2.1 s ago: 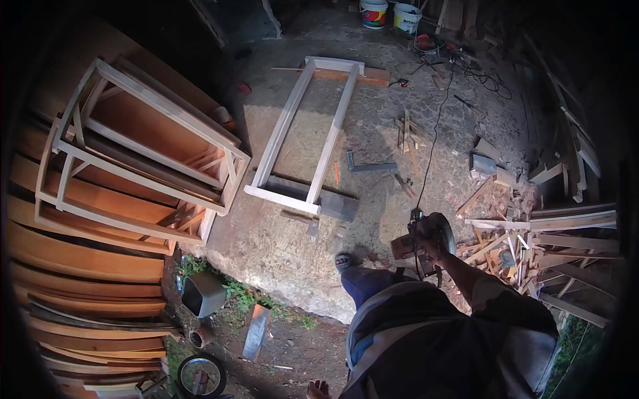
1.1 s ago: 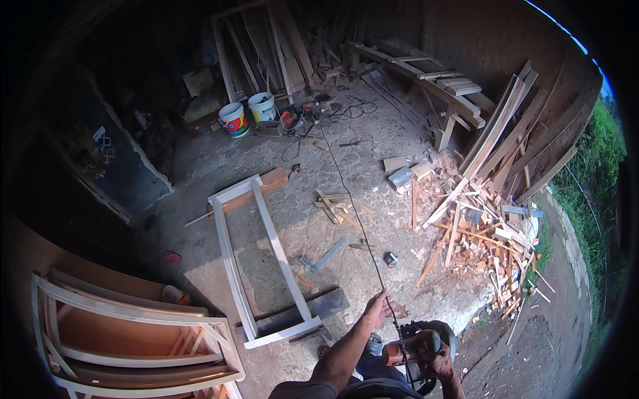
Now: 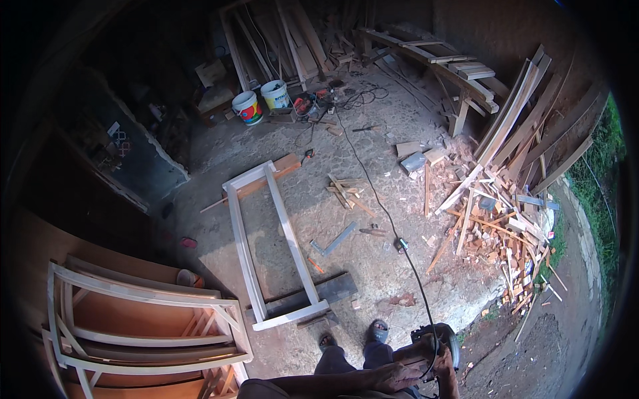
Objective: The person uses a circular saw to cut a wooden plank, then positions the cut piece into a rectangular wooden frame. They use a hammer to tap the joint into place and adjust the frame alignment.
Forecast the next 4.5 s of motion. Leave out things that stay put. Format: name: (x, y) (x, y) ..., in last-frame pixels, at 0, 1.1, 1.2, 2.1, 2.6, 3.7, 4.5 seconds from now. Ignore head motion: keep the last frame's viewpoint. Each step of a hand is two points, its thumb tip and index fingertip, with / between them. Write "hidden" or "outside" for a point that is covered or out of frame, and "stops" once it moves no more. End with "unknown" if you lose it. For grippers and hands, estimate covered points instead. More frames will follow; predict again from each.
red circular saw: (431, 349) (308, 333) (308, 331) (308, 324) stops
black power cord: (401, 245) (261, 290) (268, 292) (261, 292) stops
left hand: (417, 377)/(423, 372) (271, 338)/(272, 333) (275, 339)/(275, 333) (299, 342)/(292, 324) stops
right hand: (438, 351)/(435, 340) (305, 343)/(311, 336) (304, 342)/(311, 334) (305, 333)/(312, 330) (305, 326)/(313, 329) stops

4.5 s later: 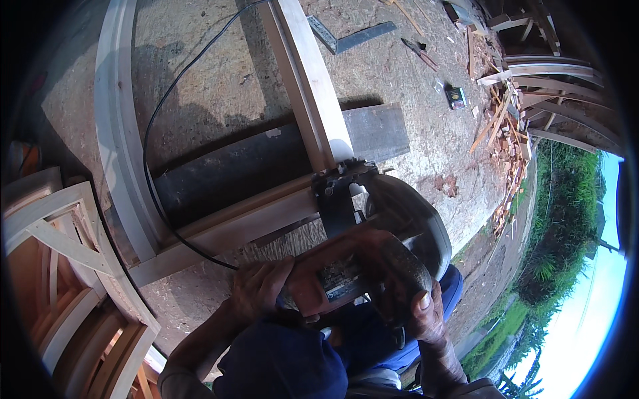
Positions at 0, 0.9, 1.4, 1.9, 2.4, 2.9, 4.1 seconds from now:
red circular saw: (365, 253) (364, 251) (364, 250) (364, 249) (364, 247) (364, 245) (360, 232)
left hand: (317, 316)/(289, 259) (316, 314)/(288, 257) (315, 315)/(288, 256) (315, 316)/(289, 257) (317, 315)/(289, 255) (313, 314)/(287, 254) (315, 303)/(282, 240)
right hand: (421, 297)/(390, 277) (423, 295)/(391, 277) (425, 294)/(392, 278) (426, 295)/(390, 277) (424, 293)/(391, 274) (427, 290)/(391, 273) (428, 272)/(390, 259)

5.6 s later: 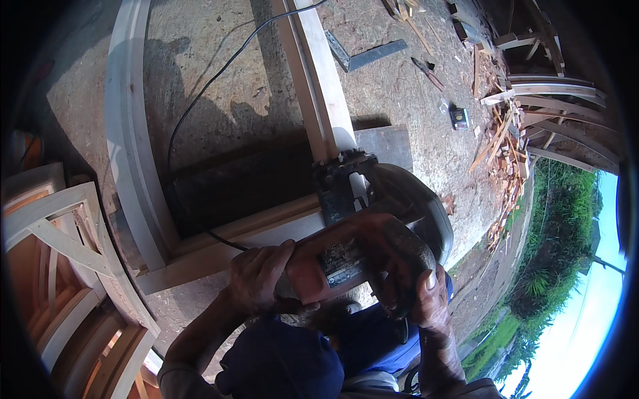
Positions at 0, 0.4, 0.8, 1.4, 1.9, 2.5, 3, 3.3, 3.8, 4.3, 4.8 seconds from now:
red circular saw: (365, 243) (367, 244) (369, 251) (382, 280) (502, 240) (520, 205) (516, 247) (539, 259) (531, 262) (531, 275) (521, 272)
pale rectangular wooden frame: (225, 134) (225, 134) (225, 134) (225, 134) (225, 134) (225, 134) (208, 46) (214, 50) (284, 52) (312, 86) (312, 86)
black power cord: (174, 135) (174, 135) (174, 135) (174, 135) (224, 162) (191, 383) (590, 298) (590, 298) (590, 298) (465, 199) (365, 321)
left hand: (316, 306)/(291, 241) (317, 308)/(290, 243) (320, 310)/(293, 250) (321, 326)/(304, 284) (298, 237)/(304, 203) (235, 297)/(233, 285) (130, 260)/(123, 245) (126, 243)/(133, 234) (249, 227)/(237, 221) (343, 206)/(348, 192) (209, 338)/(222, 322)
right hand: (427, 275)/(393, 265) (428, 273)/(391, 266) (428, 283)/(393, 273) (430, 337)/(408, 294) (533, 330)/(513, 261) (538, 288)/(529, 239) (505, 312)/(509, 260) (526, 319)/(532, 273) (523, 316)/(525, 279) (521, 332)/(523, 292) (515, 313)/(518, 273)

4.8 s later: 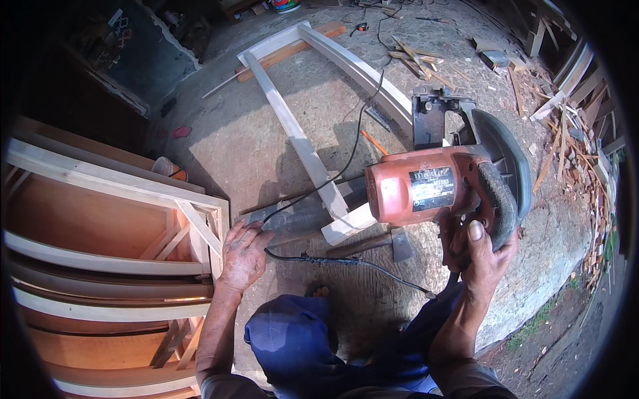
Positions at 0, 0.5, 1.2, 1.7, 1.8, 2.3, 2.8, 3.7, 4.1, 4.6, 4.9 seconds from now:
red circular saw: (449, 175) (383, 235) (336, 263) (325, 265) (323, 263) (317, 264) (317, 264) (320, 261) stops
black power cord: (310, 193) (270, 195) (297, 209) stops
left hand: (262, 248)/(271, 233) (281, 278)/(286, 267) (282, 291)/(304, 292) (294, 290)/(305, 293) (292, 288)/(303, 292) (286, 285)/(300, 293) stops
right hand: (474, 221)/(480, 192) (382, 270)/(400, 252) (327, 293)/(346, 271) (325, 277)/(341, 279) (322, 275)/(339, 280) (322, 270)/(338, 278) (324, 272)/(345, 275) (325, 272)/(343, 283) stops

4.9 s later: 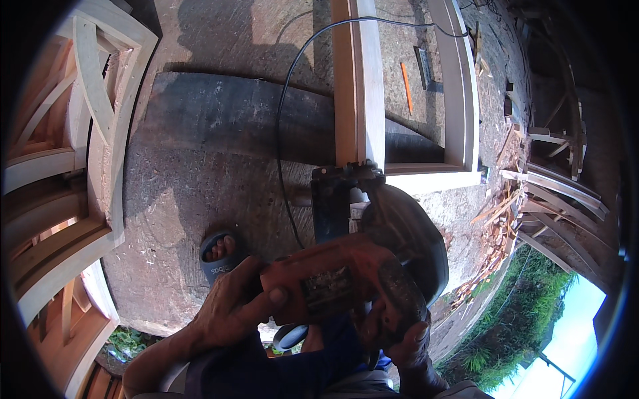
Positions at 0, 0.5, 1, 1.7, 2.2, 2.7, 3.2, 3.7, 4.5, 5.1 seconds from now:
red circular saw: (357, 261) (355, 258) (355, 258) (356, 255) (357, 252) (357, 245) (357, 240) (358, 236) (357, 226) (357, 233)
left hand: (283, 294)/(270, 278) (280, 291)/(268, 272) (282, 291)/(269, 271) (281, 286)/(267, 269) (280, 283)/(266, 268) (279, 278)/(266, 263) (278, 270)/(264, 260) (276, 266)/(263, 255) (276, 258)/(266, 248) (274, 260)/(267, 251)
right hand: (427, 329)/(372, 295) (426, 328)/(372, 300) (428, 329)/(373, 297) (432, 321)/(374, 291) (433, 317)/(377, 291) (440, 312)/(376, 272) (440, 309)/(378, 275) (442, 302)/(379, 273) (451, 289)/(376, 262) (448, 291)/(376, 267)

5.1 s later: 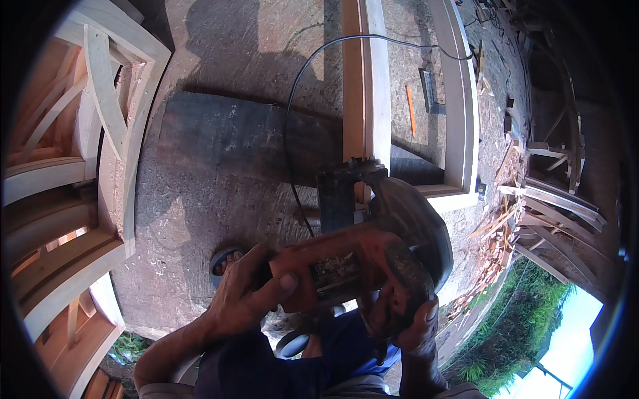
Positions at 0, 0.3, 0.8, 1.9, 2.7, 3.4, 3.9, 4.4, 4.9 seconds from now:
red circular saw: (363, 254) (364, 256) (364, 260) (363, 276) (364, 280) (433, 269) (536, 219) (558, 278) (522, 314)
black power cord: (288, 118) (288, 118) (288, 118) (288, 118) (288, 118) (288, 118) (288, 118) (342, 67) (474, 59)
left hand: (291, 278)/(281, 268) (293, 280)/(279, 267) (293, 283)/(279, 273) (296, 301)/(281, 287) (297, 303)/(285, 287) (329, 327)/(315, 261) (300, 234)/(299, 228) (318, 184)/(326, 170) (505, 92)/(478, 50)
right hand: (441, 306)/(379, 283) (436, 308)/(380, 286) (435, 312)/(377, 275) (421, 329)/(375, 294) (423, 328)/(378, 297) (476, 380)/(446, 305) (551, 340)/(540, 244) (549, 343)/(552, 299) (519, 345)/(517, 317)

